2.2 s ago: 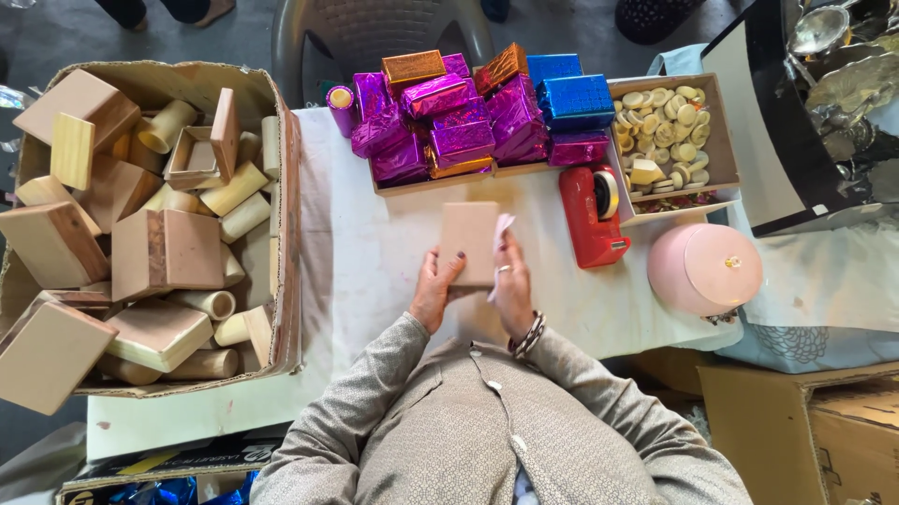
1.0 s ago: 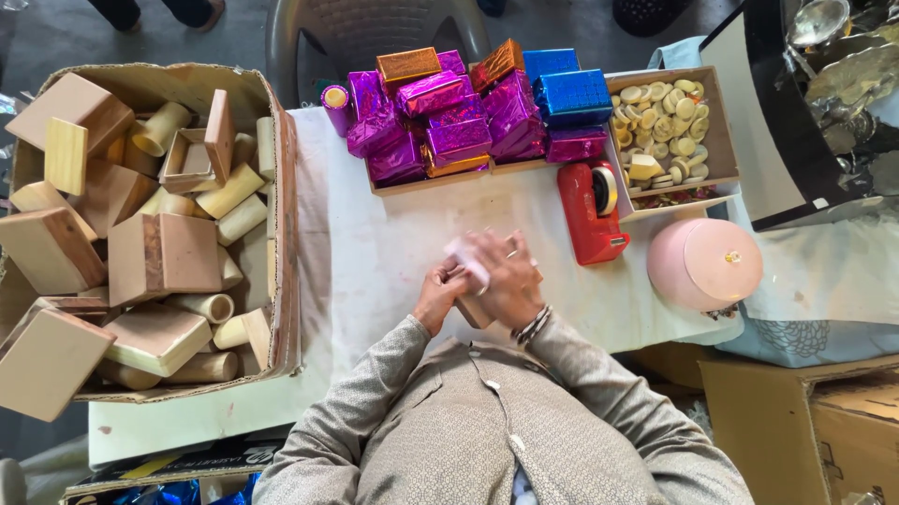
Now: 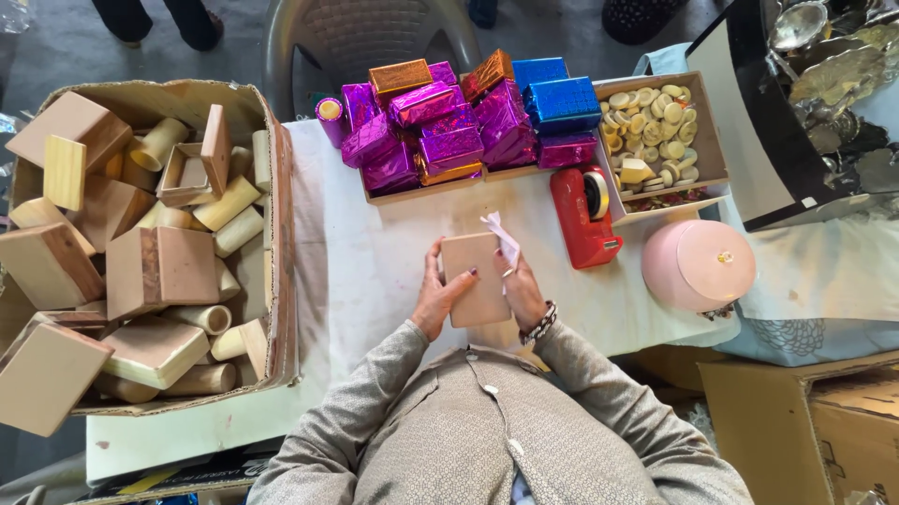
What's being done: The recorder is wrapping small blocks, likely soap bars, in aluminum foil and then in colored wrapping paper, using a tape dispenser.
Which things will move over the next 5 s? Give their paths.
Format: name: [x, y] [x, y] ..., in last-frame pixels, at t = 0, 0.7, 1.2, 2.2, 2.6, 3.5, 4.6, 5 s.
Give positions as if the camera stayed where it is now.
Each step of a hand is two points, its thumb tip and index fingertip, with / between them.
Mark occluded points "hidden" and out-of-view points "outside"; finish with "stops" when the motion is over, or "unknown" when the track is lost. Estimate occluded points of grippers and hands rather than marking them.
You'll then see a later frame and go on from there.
tan rectangular wooden block: [475, 278] [490, 279] [461, 287] [473, 271] [465, 260] [485, 295] [451, 266] [446, 272]
pale lilac wiping cloth: [504, 244] [511, 238] [461, 271] [504, 239] [509, 286] [500, 241] [481, 270] [518, 261]
left hand: [471, 275]/[443, 237] [472, 292]/[456, 253] [473, 298]/[454, 267] [469, 281]/[463, 261] [440, 262]/[444, 253] [478, 304]/[471, 272] [444, 268]/[426, 239] [443, 276]/[416, 243]
right hand: [501, 251]/[493, 229] [511, 239]/[508, 236] [471, 281]/[465, 251] [508, 262]/[501, 238] [500, 276]/[495, 249] [509, 257]/[501, 242] [493, 287]/[483, 267] [537, 257]/[541, 228]

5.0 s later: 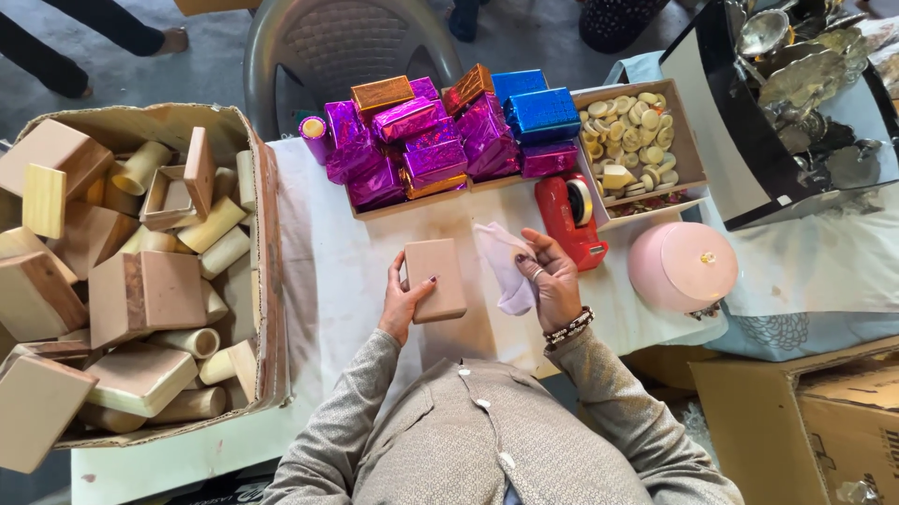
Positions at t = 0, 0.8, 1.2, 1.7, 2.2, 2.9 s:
tan rectangular wooden block: [434, 279] [458, 287] [465, 301] [465, 299] [471, 306] [473, 310]
left hand: [431, 283]/[403, 251] [448, 292]/[425, 264] [441, 303]/[436, 288] [423, 318]/[423, 310] [387, 433]/[387, 430] [368, 500]/[378, 500]
right hand: [521, 260]/[524, 231] [473, 302]/[475, 284] [479, 312]/[486, 288] [484, 324]/[493, 293] [492, 334]/[498, 307] [499, 335]/[500, 312]

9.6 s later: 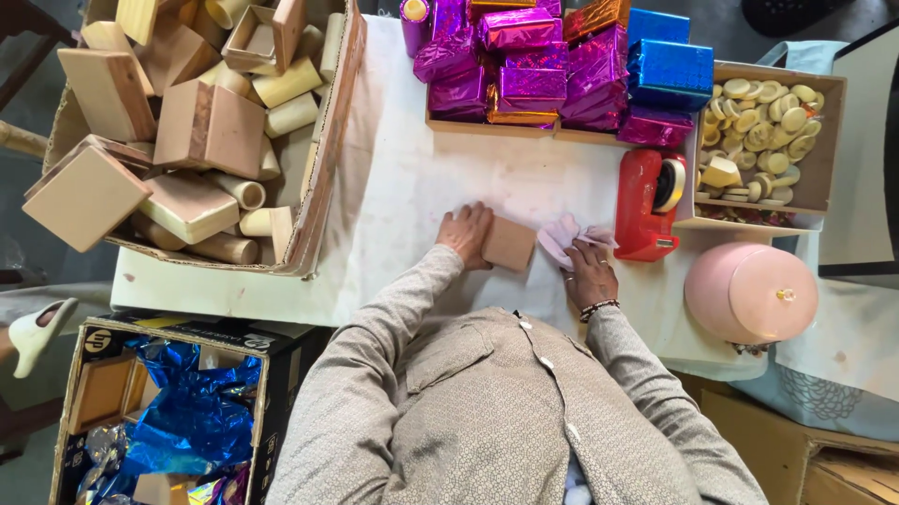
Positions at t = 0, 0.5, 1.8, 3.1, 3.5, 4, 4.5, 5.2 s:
pale lilac wiping cloth: [570, 238] [581, 252] [571, 219] [614, 213] stops
blue and silver foil sheet: [191, 410] [191, 410] [191, 410] [281, 411] [278, 419] [291, 396] [285, 403] [324, 381]
left hand: [485, 274]/[489, 211] [451, 274]/[427, 231] [479, 301]/[455, 270] [343, 392]/[343, 403] [316, 421]/[310, 411] [309, 409]/[302, 399] [283, 415]/[259, 399] [266, 415]/[241, 397]
right hand: [568, 276]/[566, 251] [579, 285]/[580, 257] [572, 260]/[572, 231] [356, 389]/[350, 368] [343, 377]/[350, 375] [334, 381]/[345, 378] [330, 379]/[335, 378] [386, 341]/[389, 341]

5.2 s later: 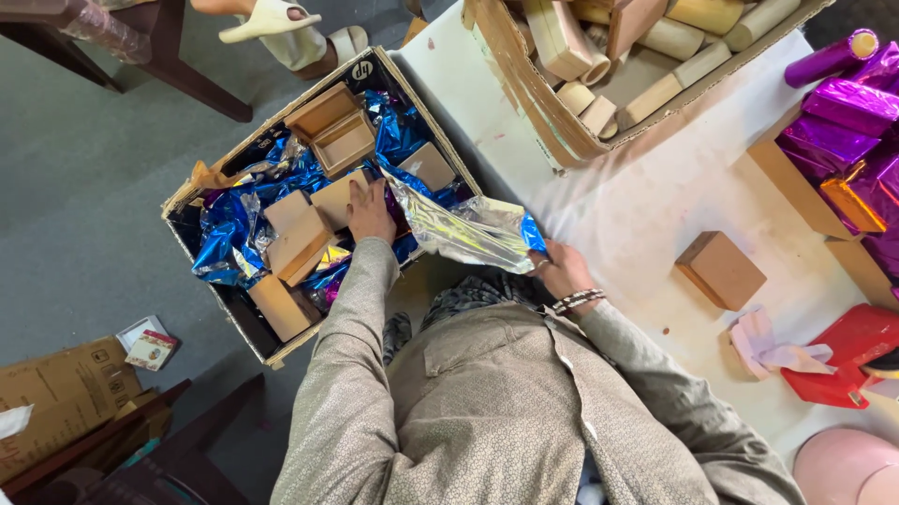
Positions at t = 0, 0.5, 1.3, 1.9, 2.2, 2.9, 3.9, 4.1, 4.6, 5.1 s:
tan rectangular wooden block: [721, 269] [721, 269] [721, 269] [721, 269] [721, 269] [721, 269] [802, 300] [811, 306] [838, 322] [838, 322]
blue and silver foil sheet: [468, 230] [491, 254] [504, 250] [541, 248] [583, 260] [600, 261] [583, 236] [590, 232] [681, 249] [684, 239]
left hand: [381, 210]/[382, 180] [383, 212]/[378, 170] [432, 216]/[430, 175] [421, 198]/[409, 163] [438, 185]/[426, 155] [600, 324]/[627, 289] [591, 282]/[601, 268] [609, 280]/[610, 273] [680, 309]/[691, 290] [669, 256]/[702, 234]
right hand: [533, 252]/[531, 254] [572, 286]/[570, 282] [582, 298]/[583, 291] [667, 314]/[660, 303] [692, 330]/[688, 322] [689, 328]/[683, 317] [754, 322]/[805, 304] [763, 327]/[815, 315] [738, 319]/[750, 304] [692, 315]/[706, 287]

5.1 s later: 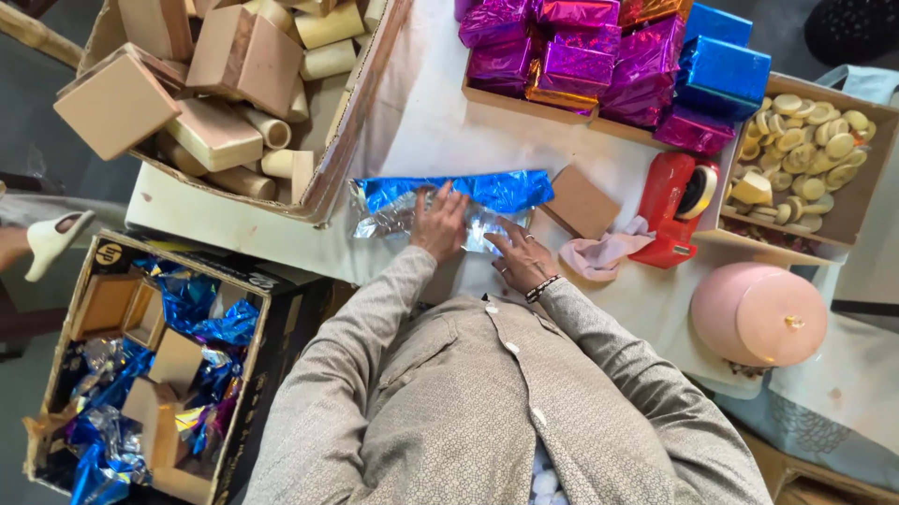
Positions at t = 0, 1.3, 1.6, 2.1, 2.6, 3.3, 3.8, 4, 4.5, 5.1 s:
tan rectangular wooden block: [580, 202] [580, 202] [580, 202] [580, 202] [580, 202] [580, 202] [580, 202] [574, 196] [575, 190] [478, 201]
blue and silver foil sheet: [449, 209] [466, 226] [463, 222] [459, 225] [462, 230] [462, 224] [468, 234] [469, 233] [474, 231] [469, 238]
left hand: [458, 225]/[465, 193] [468, 278]/[476, 251] [405, 236]/[406, 204] [463, 259]/[469, 226] [463, 261]/[468, 226] [469, 267]/[472, 226] [447, 268]/[450, 226] [448, 267]/[451, 225] [447, 266]/[451, 224] [446, 262]/[442, 210]
right hand: [497, 262]/[489, 235] [484, 268]/[488, 239] [480, 275]/[492, 236] [491, 271]/[504, 239] [533, 268]/[544, 245] [480, 263]/[484, 234] [551, 231]/[553, 218] [563, 225]/[593, 186] [570, 223]/[600, 191] [482, 245]/[506, 190]

